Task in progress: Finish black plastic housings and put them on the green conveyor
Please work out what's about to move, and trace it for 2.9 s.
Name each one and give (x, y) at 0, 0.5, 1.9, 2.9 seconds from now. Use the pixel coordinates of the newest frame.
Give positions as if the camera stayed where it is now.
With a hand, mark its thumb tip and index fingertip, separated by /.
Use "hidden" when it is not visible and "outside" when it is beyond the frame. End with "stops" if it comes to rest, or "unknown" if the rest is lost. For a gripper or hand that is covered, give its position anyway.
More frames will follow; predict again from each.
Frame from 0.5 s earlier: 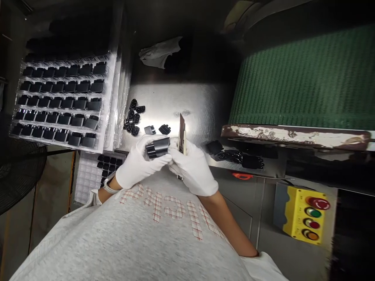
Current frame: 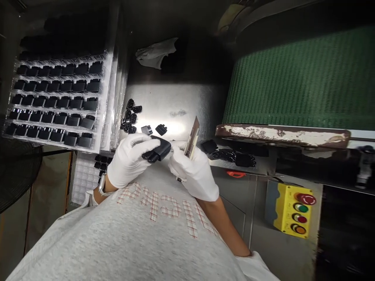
trimming knife with pale handle: (191, 143) hidden (182, 142) (192, 146)
left hand: (160, 150)/(160, 142) (151, 151)/(157, 152) (170, 167)/(161, 138) (160, 159)/(157, 142)

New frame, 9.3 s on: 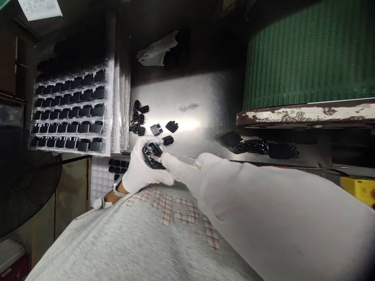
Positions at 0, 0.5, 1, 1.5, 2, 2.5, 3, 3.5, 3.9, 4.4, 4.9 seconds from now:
black plastic housing: (153, 155) (147, 151) (132, 150) (137, 153) (148, 150) (154, 146) (157, 155) (158, 161) (161, 160) (160, 157) (161, 161)
left hand: (182, 181)/(158, 144) (169, 159)/(154, 131) (121, 143)/(150, 140) (115, 137)/(162, 149) (130, 131)/(162, 139) (175, 157)/(156, 127) (172, 163)/(164, 135) (180, 171)/(170, 140) (182, 171)/(169, 143) (177, 175)/(167, 143) (169, 164)/(165, 149)

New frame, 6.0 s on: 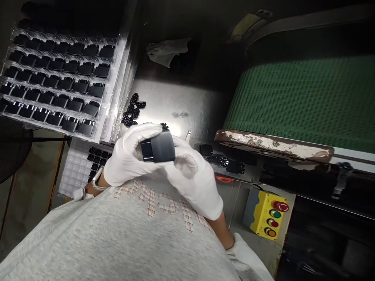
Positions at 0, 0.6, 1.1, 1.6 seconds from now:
left hand: (173, 166)/(162, 131) (181, 171)/(161, 132) (181, 173)/(166, 134) (180, 173)/(170, 136)
right hand: (160, 161)/(160, 156) (166, 142)/(168, 160) (170, 144)/(169, 160) (171, 146)/(178, 164)

